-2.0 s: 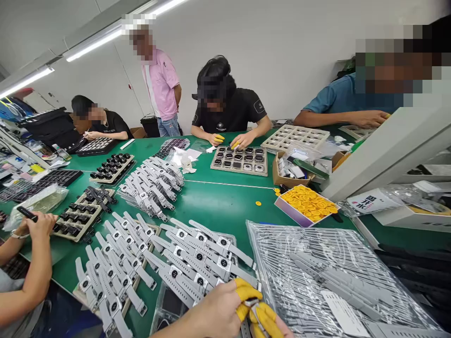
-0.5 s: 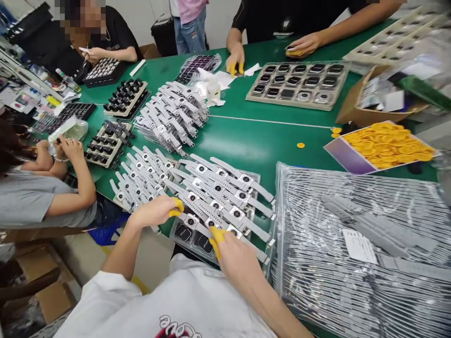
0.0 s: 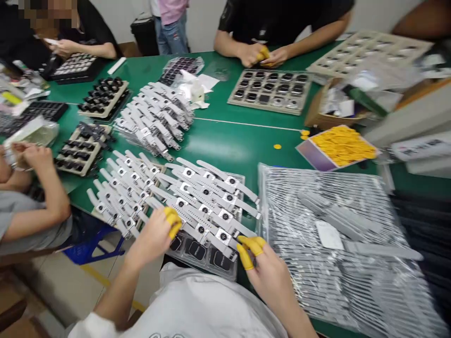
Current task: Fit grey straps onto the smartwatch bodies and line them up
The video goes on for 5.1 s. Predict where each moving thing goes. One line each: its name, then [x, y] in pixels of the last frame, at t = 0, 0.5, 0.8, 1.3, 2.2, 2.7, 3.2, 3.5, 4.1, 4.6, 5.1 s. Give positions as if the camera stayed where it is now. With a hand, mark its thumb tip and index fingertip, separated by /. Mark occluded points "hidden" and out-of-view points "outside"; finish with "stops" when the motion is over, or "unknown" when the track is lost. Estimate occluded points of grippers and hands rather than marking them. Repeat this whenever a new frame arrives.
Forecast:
smartwatch body: [221, 261] [221, 261] [221, 261] [224, 257] [244, 217] [246, 216] [243, 221] [238, 209] [244, 218] [244, 218] [248, 221]
pair of grey watch straps: hidden [380, 237] [370, 233] [385, 254] [249, 232] [252, 233] [254, 243] [248, 234] stops
left hand: [180, 225]/[182, 225] [209, 254]/[215, 247] [207, 261]/[203, 262] [218, 258]/[214, 256] [235, 218]/[259, 213] [240, 219]/[259, 212] [241, 222]/[256, 216] [242, 208]/[239, 204] [233, 221]/[259, 215] [232, 220]/[259, 214] [244, 224]/[264, 218]
right hand: [242, 247]/[237, 237] [347, 230]/[357, 222] [346, 230]/[352, 225] [379, 248]/[379, 245] [251, 223]/[244, 232] [253, 221]/[250, 231] [252, 222]/[247, 233] [250, 222]/[241, 234] [249, 224]/[241, 232] [251, 222]/[244, 232] [254, 222]/[251, 235]

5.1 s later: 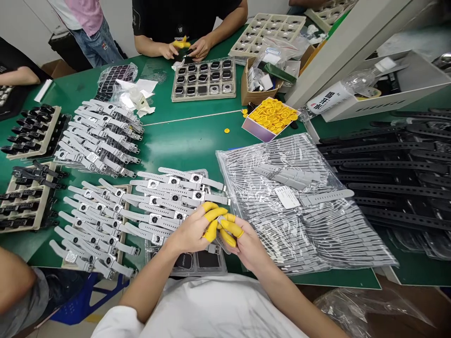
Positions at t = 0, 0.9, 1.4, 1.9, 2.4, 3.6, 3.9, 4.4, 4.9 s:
smartwatch body: [217, 220] [219, 226] [209, 228] [206, 257] [208, 262] stops
pair of grey watch straps: [223, 232] [224, 240] [227, 239] [224, 262] [228, 271] stops
smartwatch body: [184, 261] [184, 261] [184, 261] [181, 257] [179, 254] [211, 204] [213, 208] [213, 207] [209, 209]
pair of grey watch straps: [327, 196] [327, 196] [327, 196] [327, 196] [334, 196] [218, 219] [220, 223] [222, 220] [230, 234]
left hand: [215, 224]/[229, 211] [218, 232]/[235, 219] [195, 233]/[213, 220] [176, 249]/[190, 249] [173, 257]/[181, 251] [206, 210]/[220, 197] [206, 212]/[223, 199] [210, 213]/[223, 200] [215, 215]/[218, 203]
right hand: [220, 220]/[224, 231] [224, 226]/[225, 236] [235, 245]/[232, 247] [236, 270]/[232, 270] [311, 212]/[317, 196] [214, 215]/[211, 219] [216, 215]/[214, 221] [219, 212]/[220, 221] [221, 214]/[218, 217]

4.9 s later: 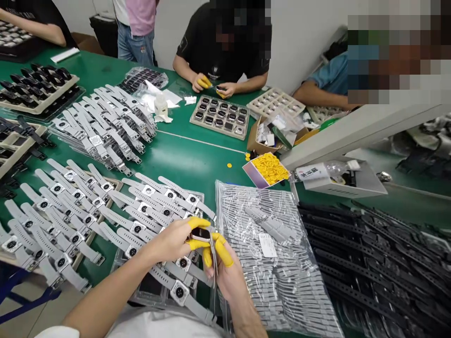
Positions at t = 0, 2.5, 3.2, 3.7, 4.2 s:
smartwatch body: [201, 234] [209, 253] [165, 264] [149, 290] [151, 284]
pair of grey watch straps: [214, 266] [211, 269] [187, 288] [167, 308] [168, 302]
left hand: [206, 242]/[211, 230] [209, 262]/[214, 251] [138, 265]/[150, 267] [124, 279]/[127, 278] [113, 286]/[111, 290]
right hand: [213, 243]/[205, 244] [216, 253]/[212, 262] [195, 308]/[186, 294] [196, 302]/[191, 287] unknown

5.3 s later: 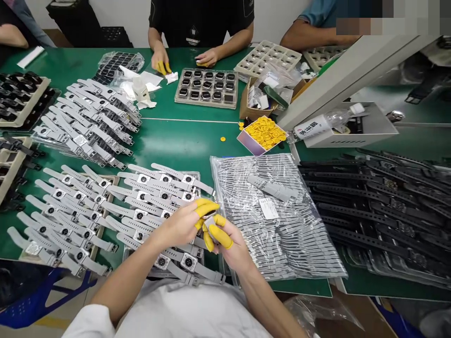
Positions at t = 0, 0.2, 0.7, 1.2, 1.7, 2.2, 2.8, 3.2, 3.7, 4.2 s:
smartwatch body: [209, 214] [207, 214] [206, 213] [201, 213] [164, 186] [206, 214] [208, 217] [209, 222] [137, 269] [139, 264]
grey watch strap: [211, 228] [210, 228] [212, 221] [214, 229] [186, 214] [203, 238] [200, 235] [198, 233] [119, 265] [114, 254]
grey watch strap with buckle: [215, 238] [213, 236] [216, 234] [219, 249] [220, 226] [210, 225] [211, 227] [215, 249] [153, 275] [157, 278]
left hand: [198, 219]/[220, 208] [195, 219]/[216, 208] [204, 219]/[215, 209] [204, 214]/[203, 209] [175, 186]/[173, 185] [197, 217]/[218, 206] [205, 224]/[216, 211] [197, 230]/[214, 210] [109, 262]/[121, 266] [114, 268]/[117, 265]
right hand: [210, 225]/[206, 233] [210, 222]/[207, 230] [211, 216]/[211, 227] [211, 221]/[206, 230] [211, 226]/[214, 232] [207, 219]/[208, 230] [210, 217]/[212, 228] [210, 230]/[209, 227] [167, 276]/[161, 274] [176, 278]/[171, 268]

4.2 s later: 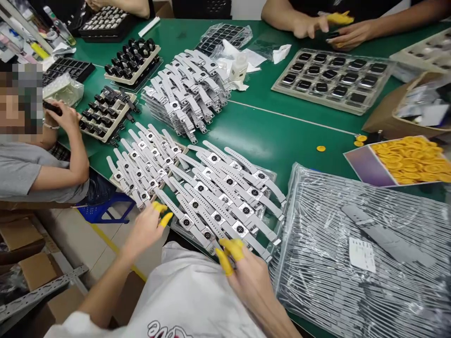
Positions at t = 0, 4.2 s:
left hand: [169, 214]/[169, 213] [294, 204]/[293, 202]
right hand: [221, 250]/[217, 240] [292, 222]/[292, 221]

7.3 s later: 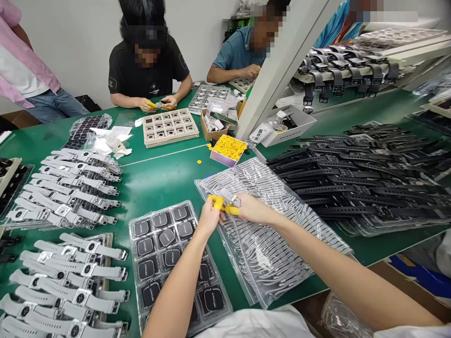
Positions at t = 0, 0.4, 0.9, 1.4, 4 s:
bunch of grey watch straps: [235, 197] [235, 195] [283, 165] [248, 187] [235, 205]
clear plastic bag of grey straps: [268, 230] [267, 231] [268, 229] [273, 230] [249, 207]
left hand: [222, 200]/[222, 204] [231, 202]/[227, 207] [219, 204]/[217, 207] [241, 209]/[237, 202] [233, 223]/[227, 196]

